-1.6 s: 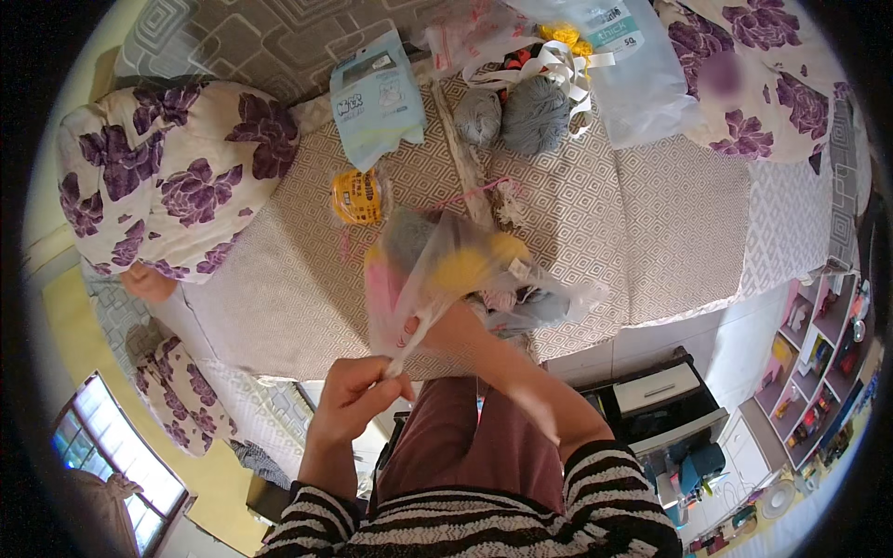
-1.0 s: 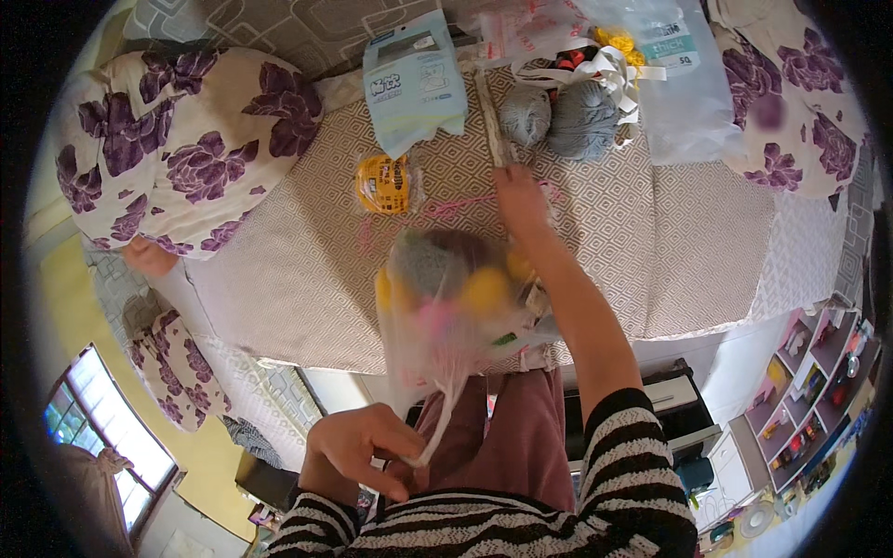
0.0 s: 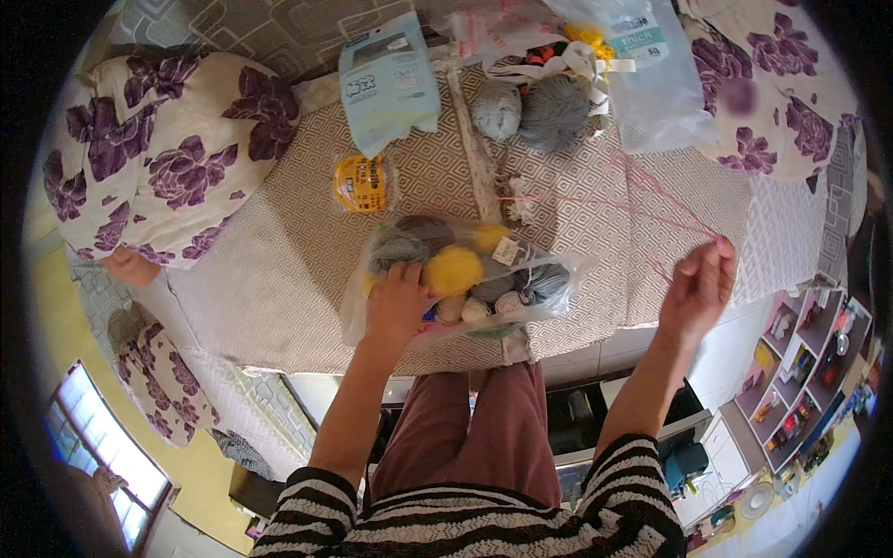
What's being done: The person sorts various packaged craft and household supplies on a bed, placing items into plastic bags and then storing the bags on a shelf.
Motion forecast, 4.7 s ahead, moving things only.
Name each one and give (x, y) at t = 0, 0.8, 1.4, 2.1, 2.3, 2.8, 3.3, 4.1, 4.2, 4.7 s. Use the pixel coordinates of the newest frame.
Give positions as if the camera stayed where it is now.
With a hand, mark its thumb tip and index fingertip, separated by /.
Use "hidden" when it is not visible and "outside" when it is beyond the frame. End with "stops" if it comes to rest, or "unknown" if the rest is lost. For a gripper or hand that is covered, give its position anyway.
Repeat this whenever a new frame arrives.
clear plastic bag of yarn: (460, 279) (466, 283) (493, 277) (493, 277) (472, 278) stops
pink yarn ball: (411, 295) (417, 295) (433, 318) (482, 313) (549, 304) (570, 225) (592, 324) (608, 380) (623, 323) (550, 320)
left hand: (426, 289)/(422, 276) (412, 294)/(415, 261) (436, 333)/(427, 310) (463, 326)/(474, 287) (458, 320)/(465, 285) (506, 330)/(517, 292) (575, 335)/(605, 263) (588, 357)/(580, 350) (584, 362)/(576, 356) (535, 362)/(526, 355)
right hand: (712, 250)/(717, 237) (688, 286)/(700, 271) (556, 334)/(573, 300) (478, 331)/(496, 294) (542, 317)/(558, 283) (574, 231)/(586, 224) (592, 333)/(612, 304) (610, 365)/(621, 338) (619, 346)/(634, 319) (558, 334)/(563, 304)

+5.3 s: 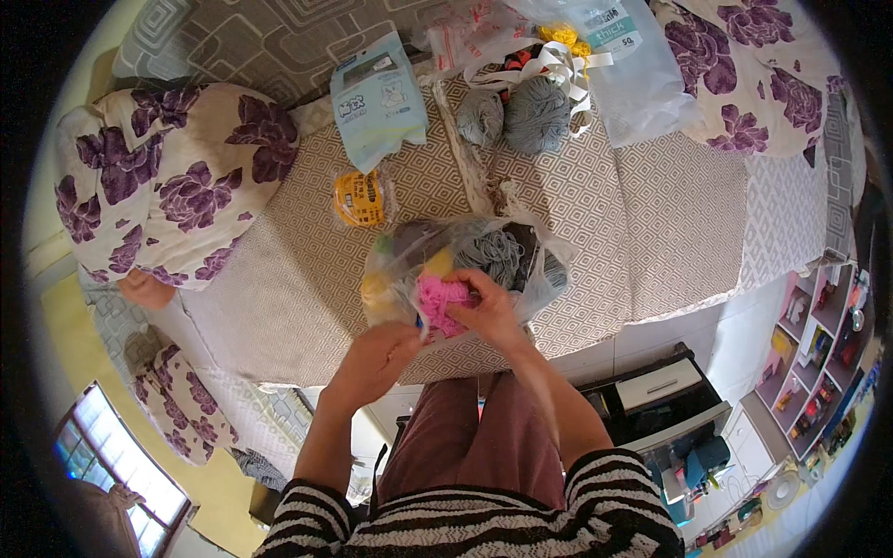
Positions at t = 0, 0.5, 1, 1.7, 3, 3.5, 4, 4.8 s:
clear plastic bag of yarn: (465, 268) (462, 268) (469, 249) (475, 218) (469, 196) (475, 181) (475, 199) (468, 248)
pink yarn ball: (444, 303) (428, 292) stops
small grey yarn ball: (480, 117) (480, 117) (503, 151) hidden hidden hidden hidden hidden
large grey yarn ball: (536, 116) (536, 116) (536, 116) (539, 111) (443, 202) (443, 202) (443, 202) hidden
small yellow yarn bundle: (564, 38) (564, 38) (564, 38) (564, 38) (559, 36) (537, 98) (561, 97) (537, 121)
left hand: (418, 349)/(418, 338) (374, 301)/(403, 246) (368, 237)/(398, 190) (389, 188)/(419, 161) (353, 200)/(388, 173) (369, 173)/(402, 156) (384, 202)/(407, 176) (382, 399)/(416, 319)
right hand: (451, 310)/(450, 277) (503, 200)/(509, 169) (511, 174)/(518, 130) (521, 130)/(530, 93) (558, 31)/(573, 32) (532, 98)/(535, 90) (553, 111)/(558, 95) (534, 130)/(536, 111)

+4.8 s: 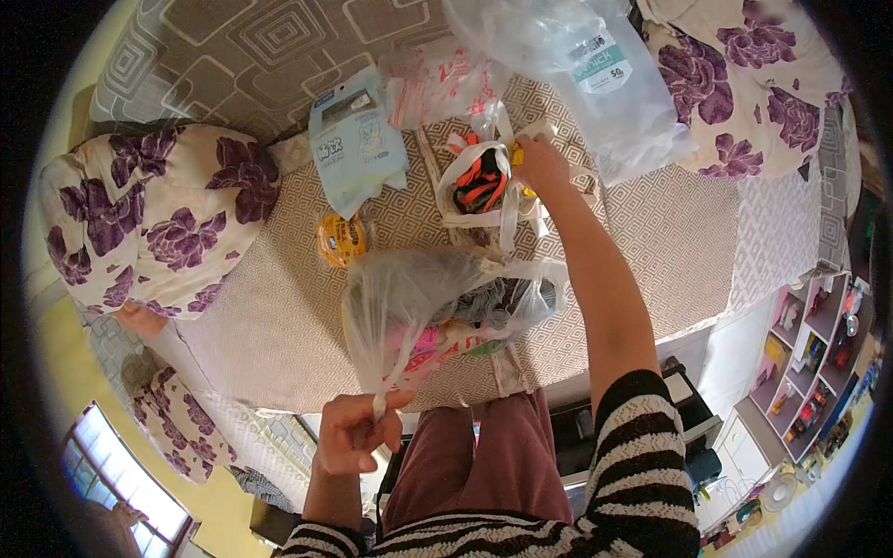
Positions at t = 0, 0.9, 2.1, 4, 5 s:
clear plastic bag of yarn: (446, 307) (448, 309) (486, 334) (486, 314) (666, 254)
small yellow yarn bundle: (520, 156) (389, 332) hidden hidden hidden
left hand: (369, 466)/(397, 385) (340, 419)/(354, 336) (448, 429)/(456, 393) (446, 336)/(446, 337) (481, 297)/(482, 277)
right hand: (518, 165)/(520, 144) (406, 336)/(401, 305) (530, 425)/(522, 401) (548, 338)/(553, 340) (708, 272)/(716, 263)

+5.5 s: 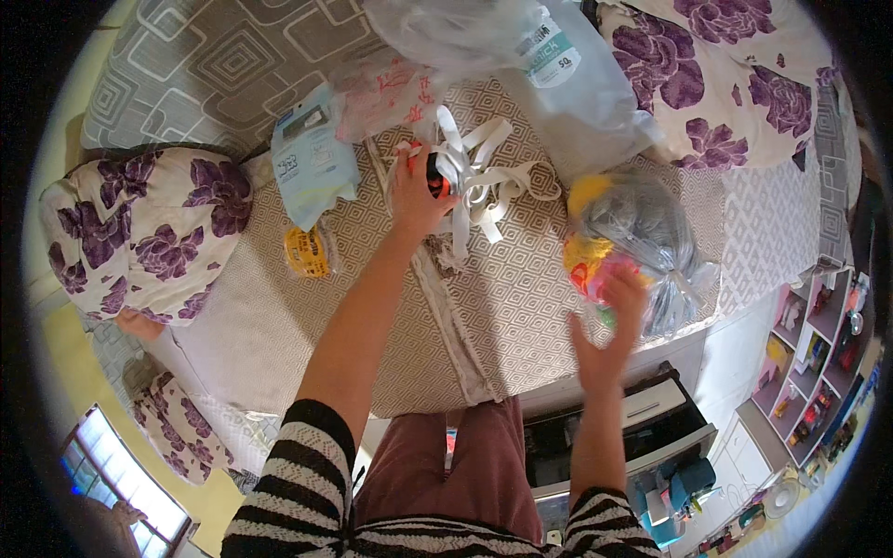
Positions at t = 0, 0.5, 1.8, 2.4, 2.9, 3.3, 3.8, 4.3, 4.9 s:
bundle of white and orange-black straps: (458, 177) (494, 232) (524, 289) (440, 338) (445, 322) (458, 424) (421, 329) (375, 327) (375, 327)
translucent plastic bag with green print: (446, 31) (446, 31) (439, 114) (392, 247) (383, 249) (348, 288) (384, 358) (374, 329) (341, 327)
left hand: (447, 194)/(426, 147) (496, 236)/(495, 215) (401, 231)/(400, 204) (378, 305)/(357, 285) (442, 272)/(425, 232) (340, 334)/(342, 331) (351, 402)/(361, 404) (323, 346)/(307, 335) (263, 344)/(281, 324)
right hand: (574, 314)/(608, 279) (483, 225)/(505, 195) (522, 281)/(541, 220) (429, 332)/(423, 281) (420, 353)/(404, 324) (445, 385)/(405, 383) (408, 314)/(411, 288) (395, 352)/(388, 313) (439, 350)/(449, 343)

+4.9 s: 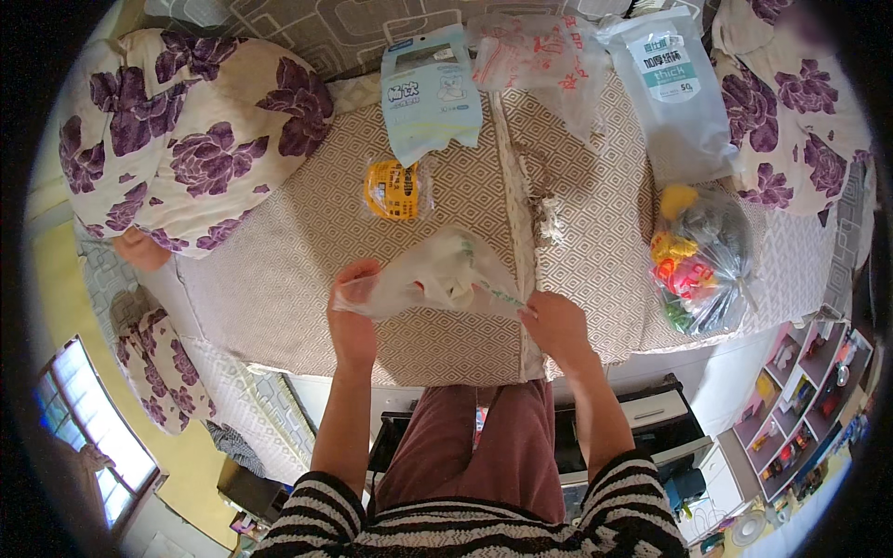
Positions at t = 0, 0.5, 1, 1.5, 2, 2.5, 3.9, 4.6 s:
translucent plastic bag with green print: (444, 276) (485, 286) (501, 288) (491, 321) (505, 336) (519, 325) (544, 270) (628, 297)
left hand: (346, 282)/(365, 263) (393, 317)/(424, 327) (467, 339)/(463, 336) (467, 322)/(480, 323) (487, 325)/(500, 303) (495, 331)/(510, 335) (441, 240)/(450, 248) (420, 215)/(398, 170)
right hand: (525, 317)/(535, 312) (518, 324)/(514, 315) (468, 339)/(462, 311) (453, 379)/(461, 368) (527, 324)/(516, 316) (527, 330)/(515, 318) (581, 330)/(585, 321) (636, 319)/(642, 292)

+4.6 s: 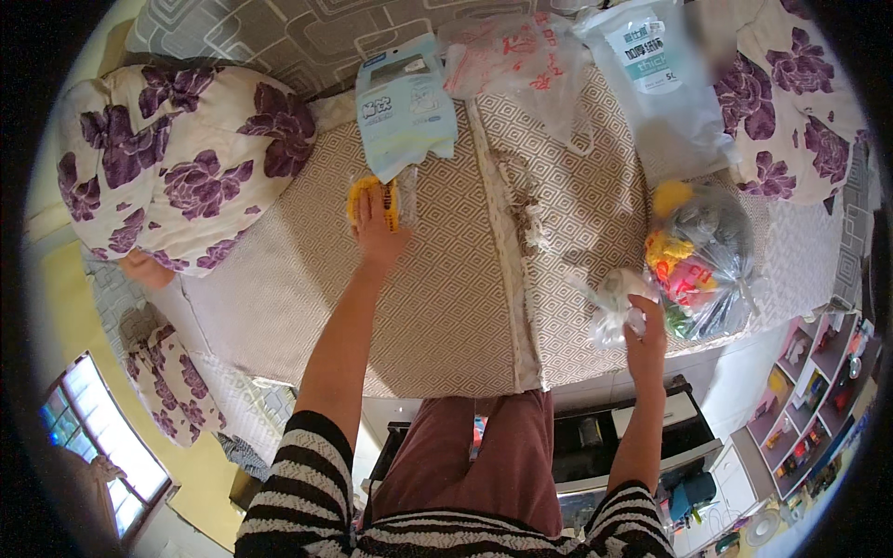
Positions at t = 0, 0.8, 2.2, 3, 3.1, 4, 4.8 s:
round item in yellow-labelled packet: (377, 204) (424, 259) (437, 242) (443, 240) (441, 239) (394, 300) hidden
clear plastic bag with red print: (512, 61) (514, 60) (399, 291) (360, 288) (359, 288) (345, 278) (348, 224)
frosted pouch with teal label: (661, 86) (661, 86) (661, 86) (661, 86) (661, 86) (661, 86) (606, 87)
left hand: (406, 229)/(380, 186) (382, 259)/(393, 254) (329, 287)/(339, 302) (421, 310)/(424, 288) (422, 308)/(427, 294) (355, 282)/(357, 281) (386, 263)/(402, 226)
right hand: (628, 327)/(633, 298) (542, 114)/(550, 105) (450, 416)/(448, 398) (468, 230)/(481, 220) (455, 242)/(474, 228) (384, 298)/(390, 282) (617, 133)/(615, 137)

